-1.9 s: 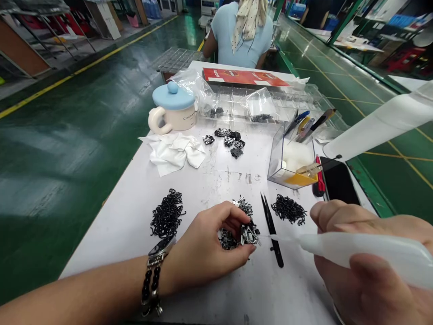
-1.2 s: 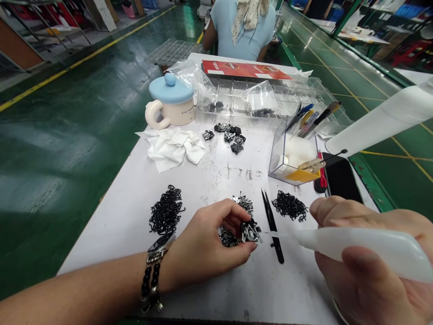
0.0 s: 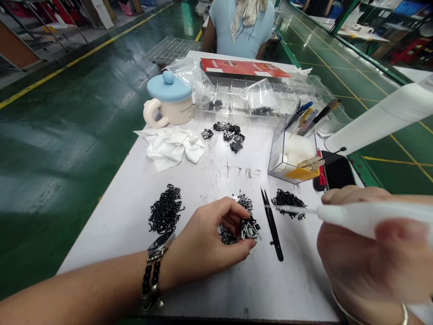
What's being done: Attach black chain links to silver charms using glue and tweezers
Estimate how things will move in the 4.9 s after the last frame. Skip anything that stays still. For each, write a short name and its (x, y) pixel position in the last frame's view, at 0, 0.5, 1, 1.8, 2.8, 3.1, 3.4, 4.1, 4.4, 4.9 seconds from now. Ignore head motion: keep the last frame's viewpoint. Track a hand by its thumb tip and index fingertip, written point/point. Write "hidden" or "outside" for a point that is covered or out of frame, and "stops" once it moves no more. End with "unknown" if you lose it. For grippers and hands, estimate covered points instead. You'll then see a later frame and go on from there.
white glue bottle: (375, 219) (252, 168) stops
black and silver charm: (250, 229) (243, 213) (240, 207) (236, 209) (244, 214) (247, 216) (247, 218) (246, 217) (247, 218) (249, 219)
small silver piece: hidden hidden hidden (272, 208) (257, 203) (273, 201) (256, 212) (252, 211) (253, 213) (255, 217)
left hand: (252, 242)/(247, 222) (248, 227)/(243, 208) (241, 216)/(237, 199) (239, 215)/(231, 197) (246, 225)/(243, 202) (250, 228)/(255, 202) (250, 230)/(255, 205) (249, 229)/(253, 205) (249, 230)/(258, 206) (250, 232)/(260, 206)
right hand: (393, 214)/(389, 219) (254, 177)/(264, 164) (246, 256)/(247, 259) (273, 209)/(273, 217) (261, 210)/(256, 205) (273, 204)/(272, 198) (258, 217)/(258, 211) (257, 213)/(254, 213) (260, 215)/(256, 215) (264, 220)/(259, 223)

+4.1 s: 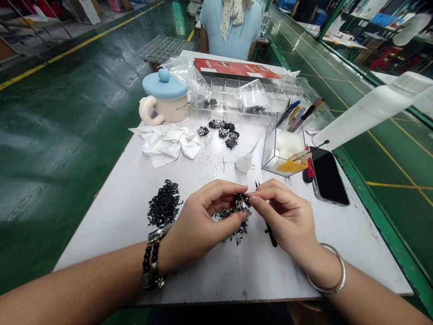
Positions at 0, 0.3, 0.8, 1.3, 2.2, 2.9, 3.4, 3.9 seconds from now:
black and silver charm: (242, 204) (243, 204) (245, 206) (246, 208) (246, 209) stops
left hand: (245, 215)/(248, 193) (245, 216)/(253, 193) (246, 217)/(254, 193) (247, 220)/(249, 197) (244, 222)/(250, 200) (248, 223)/(252, 198) (249, 224)/(248, 199) (249, 227)/(250, 201)
right hand: (252, 200)/(249, 200) (255, 202)/(251, 202) (258, 206)/(254, 208) (258, 208)/(254, 209) (256, 208)/(253, 213) (253, 202)/(253, 211) (252, 206)/(253, 208) (253, 209)/(253, 212)

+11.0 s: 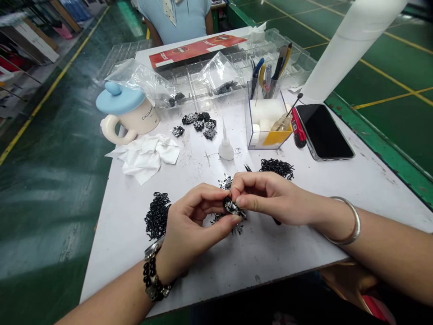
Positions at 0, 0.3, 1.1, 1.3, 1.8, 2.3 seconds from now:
black and silver charm: (234, 208) (233, 210) (231, 218) (231, 219) (231, 214) (229, 209)
left hand: (237, 222)/(234, 197) (236, 224)/(233, 199) (233, 229)/(232, 207) (234, 229)/(232, 208) (233, 227)/(227, 202) (235, 220)/(226, 199)
right hand: (233, 202)/(238, 206) (235, 205)/(240, 208) (242, 217)/(242, 220) (242, 218)/(241, 219) (239, 211)/(239, 216) (230, 200)/(234, 207)

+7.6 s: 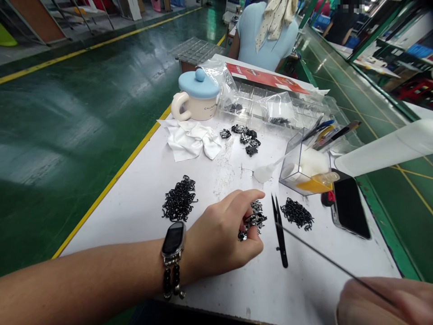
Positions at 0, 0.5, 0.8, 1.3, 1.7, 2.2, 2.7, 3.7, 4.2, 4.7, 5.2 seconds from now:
black and silver charm: (246, 227) (256, 220) (260, 218) (265, 227) (265, 230) (267, 230) (276, 221) (284, 297) outside (283, 259) (283, 252)
black chain link: hidden hidden hidden hidden hidden hidden hidden (191, 207) (225, 192) (316, 238) (288, 241)
left hand: (248, 229)/(263, 198) (252, 228)/(261, 197) (259, 224)/(257, 197) (268, 229)/(266, 207) (273, 229)/(267, 210) (272, 228)/(267, 209) (276, 225)/(278, 212) outside outside (293, 276)/(285, 244) (285, 261)/(282, 236)

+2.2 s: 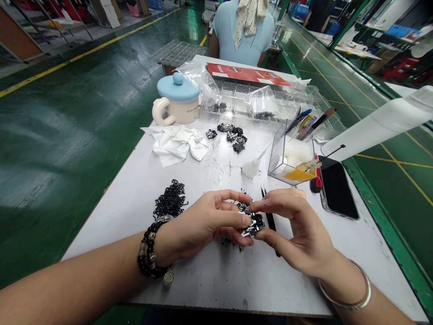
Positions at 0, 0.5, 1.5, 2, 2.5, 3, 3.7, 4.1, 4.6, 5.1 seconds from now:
black and silver charm: (252, 224) (258, 214) (265, 285) outside (260, 250) (262, 242) (266, 258) (268, 272) (266, 253) (257, 229)
black chain link: hidden hidden (182, 210) (208, 192) (290, 225) (266, 232) hidden hidden hidden hidden
left hand: (256, 221)/(253, 203) (256, 218)/(261, 205) outside outside (266, 263)/(264, 234) (262, 251)/(263, 227) (258, 270)/(266, 242) (263, 295)/(265, 262) (259, 250)/(275, 240) (253, 228)/(265, 222)
right hand: (258, 230)/(261, 209) (265, 221)/(274, 187) (186, 207)/(184, 211) (213, 192)/(210, 198) (290, 224)/(296, 224) (282, 238)/(270, 235) (271, 254)/(273, 248) (273, 278)/(262, 266) (297, 224)/(283, 212) (288, 210)/(284, 211)

